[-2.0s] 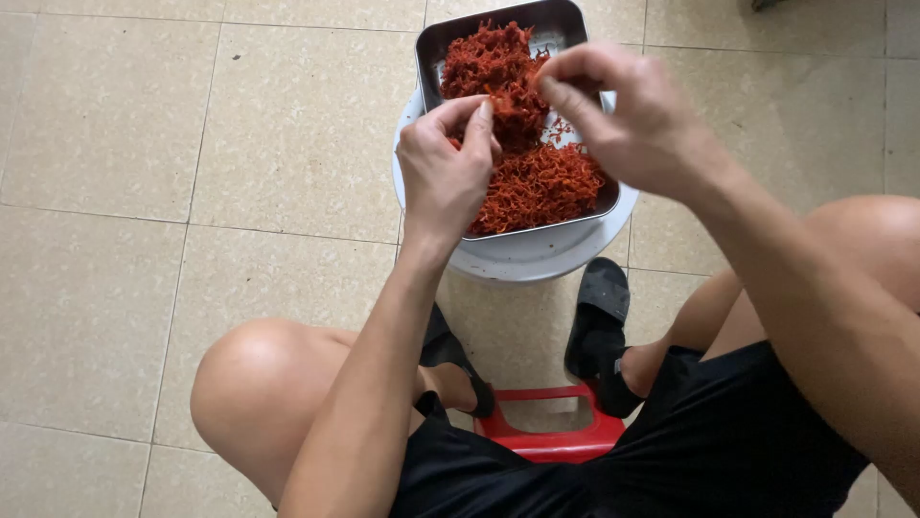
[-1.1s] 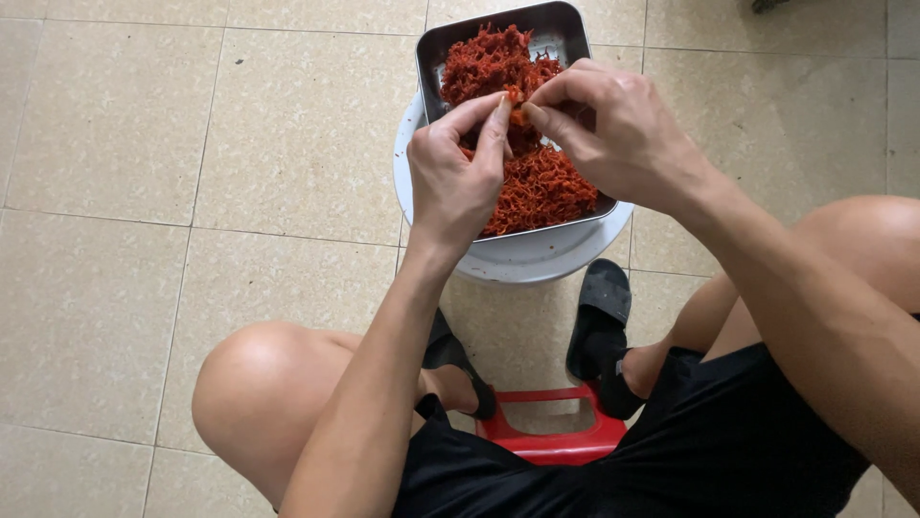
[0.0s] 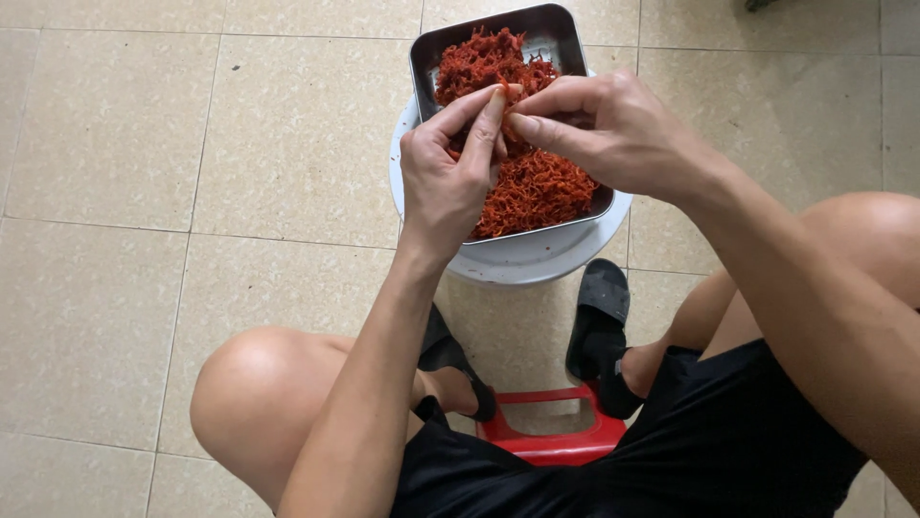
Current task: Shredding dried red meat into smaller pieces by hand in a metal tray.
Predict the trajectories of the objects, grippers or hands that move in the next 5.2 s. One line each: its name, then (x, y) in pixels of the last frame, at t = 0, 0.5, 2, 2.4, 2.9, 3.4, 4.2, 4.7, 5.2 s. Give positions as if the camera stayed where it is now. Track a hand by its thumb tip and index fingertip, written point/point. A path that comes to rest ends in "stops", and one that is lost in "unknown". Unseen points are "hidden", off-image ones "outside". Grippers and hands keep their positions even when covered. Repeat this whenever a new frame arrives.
piece of dried red meat: (507, 101) (506, 98) (515, 108) (516, 110) (517, 106) (507, 105) (484, 118) (518, 106) (514, 112)
left hand: (505, 110)/(519, 92) (498, 107)/(505, 92) (510, 126)/(513, 114) (511, 133)/(514, 113) (512, 122)/(513, 109) (502, 122)/(500, 107) (468, 130)/(473, 116) (510, 114)/(518, 112) (506, 118)/(509, 112)
right hand: (520, 133)/(511, 126) (529, 129)/(522, 125) (529, 119)/(522, 109) (532, 118)/(522, 105) (537, 109)/(533, 112) (540, 99)/(536, 94) (554, 94)/(546, 89) (535, 116)/(532, 114) (531, 127)/(526, 118)

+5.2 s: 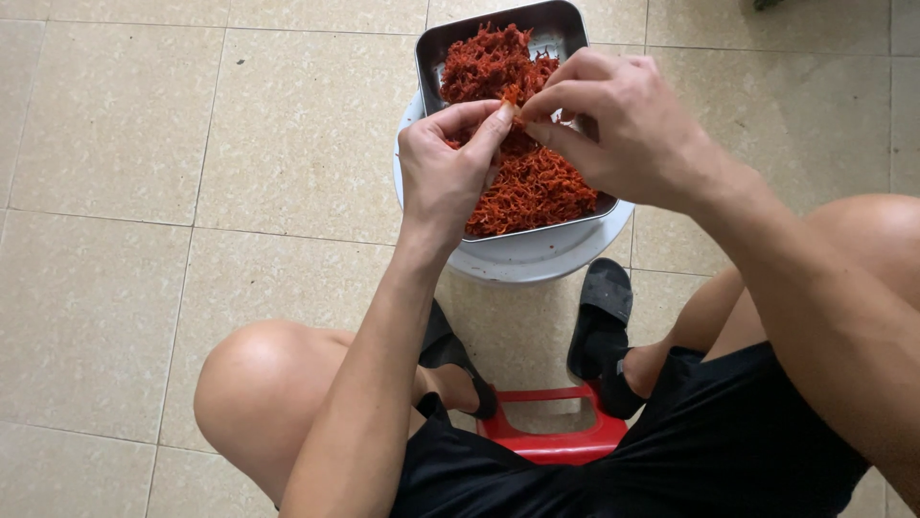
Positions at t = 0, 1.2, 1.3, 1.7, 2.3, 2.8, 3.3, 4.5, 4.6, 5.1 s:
piece of dried red meat: (516, 112) (486, 105) (489, 101) (500, 111) (501, 102) (524, 105) (518, 106) (530, 105) (527, 103) (522, 103)
left hand: (508, 118)/(511, 112) (472, 113)/(472, 105) (480, 112)/(480, 105) (498, 117)/(498, 104) (497, 114)/(503, 102) (518, 126)/(520, 109) (510, 124)/(512, 107) (525, 120)/(524, 105) (518, 123)/(521, 105) (512, 124)/(515, 105)
right hand: (533, 128)/(528, 118) (555, 76)/(552, 70) (561, 91)/(554, 81) (538, 123)/(538, 113) (542, 113)/(535, 96) (537, 116)/(532, 108) (535, 112)/(531, 100) (546, 110)/(540, 100) (542, 114)/(540, 110) (541, 117)/(536, 108)

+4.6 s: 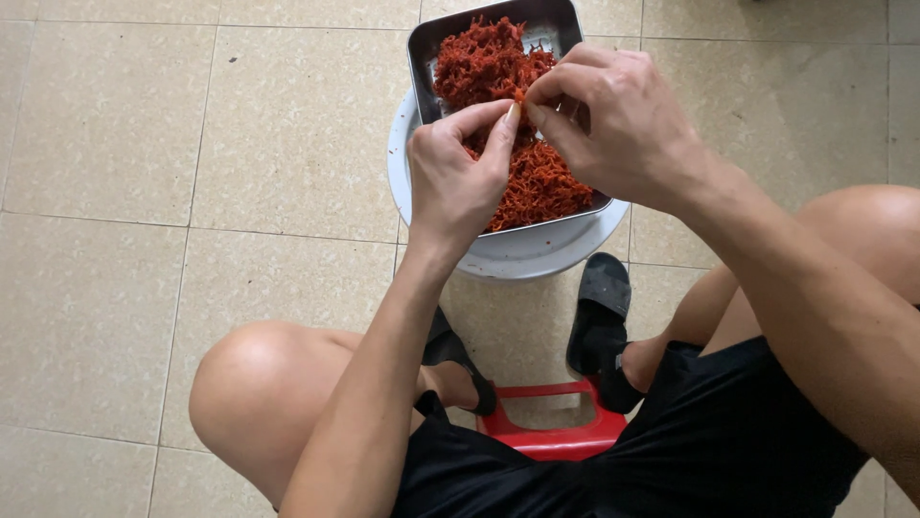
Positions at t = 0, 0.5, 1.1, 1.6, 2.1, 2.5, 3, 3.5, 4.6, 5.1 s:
piece of dried red meat: (520, 101) (516, 101) (497, 95) (498, 115) hidden hidden hidden hidden hidden hidden
piece of dried red meat: hidden hidden hidden hidden (545, 134) (522, 123) (516, 115) (512, 112) (514, 109) (524, 112)
left hand: (512, 121)/(515, 103) (506, 122)/(509, 103) (494, 105)/(495, 104) (493, 114)/(494, 120) (498, 142)/(499, 133) (517, 140)/(518, 132) (509, 129)/(515, 118) (506, 127)/(509, 109) (508, 126)/(510, 110) (514, 128)/(517, 116)
right hand: (536, 112)/(534, 108) (535, 114)/(530, 106) (542, 105)/(546, 106) (548, 146)/(535, 141) (561, 134)/(556, 126) (547, 126)/(544, 121) (535, 116)/(531, 118) (535, 123)/(536, 114) (540, 118)/(537, 105) (544, 123)/(534, 108)

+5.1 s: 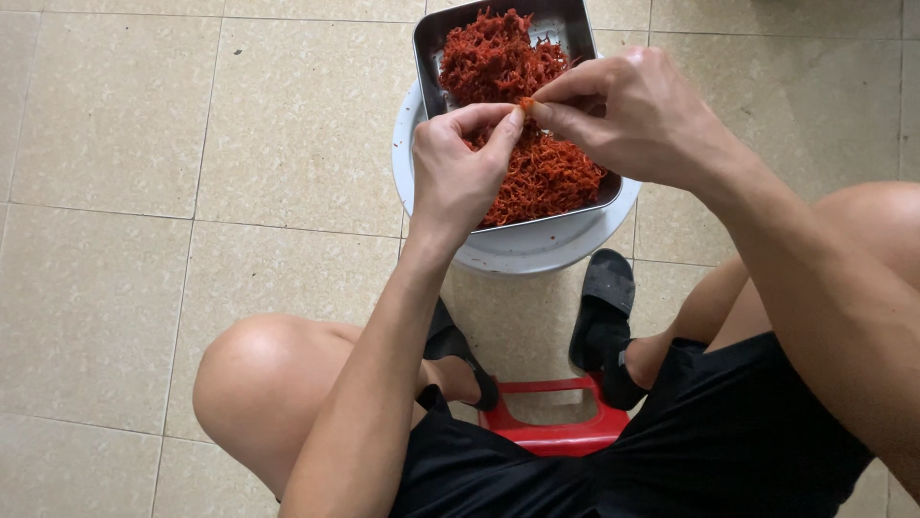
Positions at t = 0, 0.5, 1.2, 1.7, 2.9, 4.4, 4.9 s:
left hand: (516, 121)/(519, 110) (514, 116)/(514, 96) (529, 123)/(532, 103) (502, 118)/(502, 102) (489, 110)/(532, 139) (527, 118)/(533, 94) (526, 124)/(534, 105)
right hand: (547, 116)/(537, 102) (546, 110)/(534, 100) (537, 96)/(543, 90) (552, 79)/(561, 83) (544, 123)/(528, 107) (546, 78)/(557, 87) (539, 88)/(550, 86)

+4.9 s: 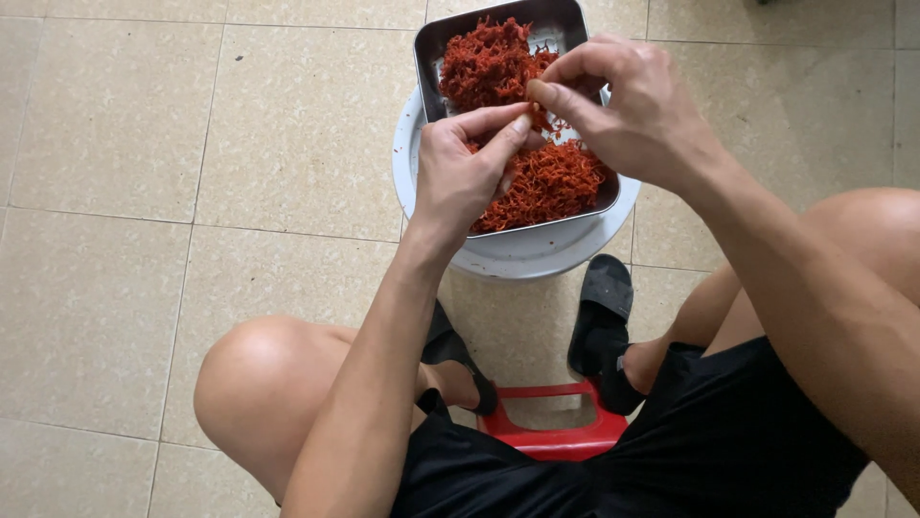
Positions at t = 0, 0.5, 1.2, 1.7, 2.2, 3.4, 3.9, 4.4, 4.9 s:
piece of dried red meat: (535, 111) (532, 114) (522, 138) (526, 131) (519, 113) (508, 101) (477, 92) (517, 99) (525, 101)
left hand: (524, 128)/(532, 109) (523, 125)/(529, 119) (506, 139)/(503, 102) (513, 135)/(509, 152) (512, 114)/(524, 120) (495, 103)/(508, 104) (461, 93)/(474, 92) (508, 109)/(519, 100) (525, 119)/(531, 103)
right hand: (537, 92)/(549, 91) (544, 94)/(554, 93) (538, 135)/(540, 141) (546, 128)/(546, 119) (538, 121)/(536, 113) (540, 104)/(541, 101) (536, 93)/(550, 104) (534, 104)/(536, 96) (544, 108)/(535, 101)

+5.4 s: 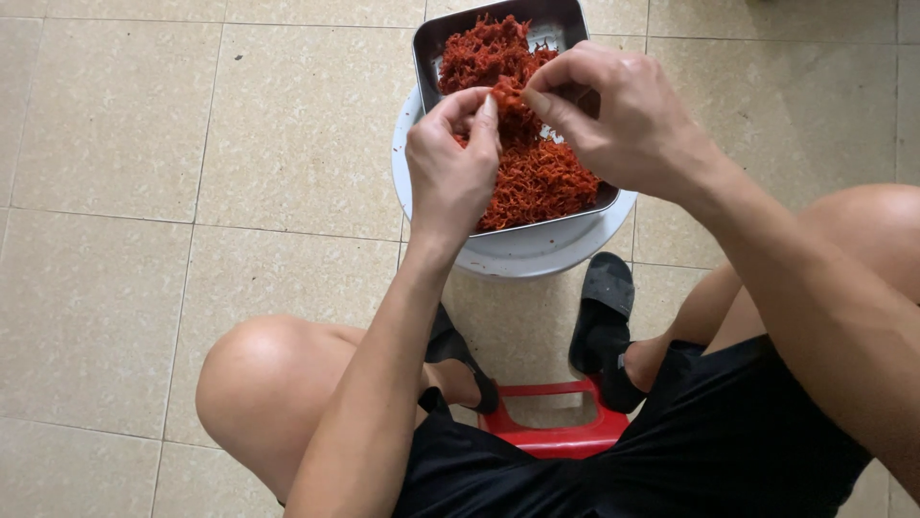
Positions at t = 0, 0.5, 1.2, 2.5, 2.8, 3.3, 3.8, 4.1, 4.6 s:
piece of dried red meat: (507, 98) (474, 104) (511, 103) (520, 108) (501, 106) (508, 111) (520, 111) (492, 107) (515, 117)
left hand: (492, 108)/(497, 96) (464, 108)/(469, 102) (497, 113)/(509, 106) (516, 124)/(518, 113) (500, 117)/(500, 106) (502, 119)/(502, 107) (514, 123)/(511, 110) (485, 115)/(481, 103) (508, 129)/(516, 116)
right hand: (535, 105)/(534, 96) (552, 87)/(546, 82) (530, 97)/(529, 104) (537, 115)/(527, 105) (549, 102)/(537, 94) (546, 136)/(556, 120) (537, 122)/(539, 117) (559, 95)/(560, 96) (538, 120)/(534, 110)

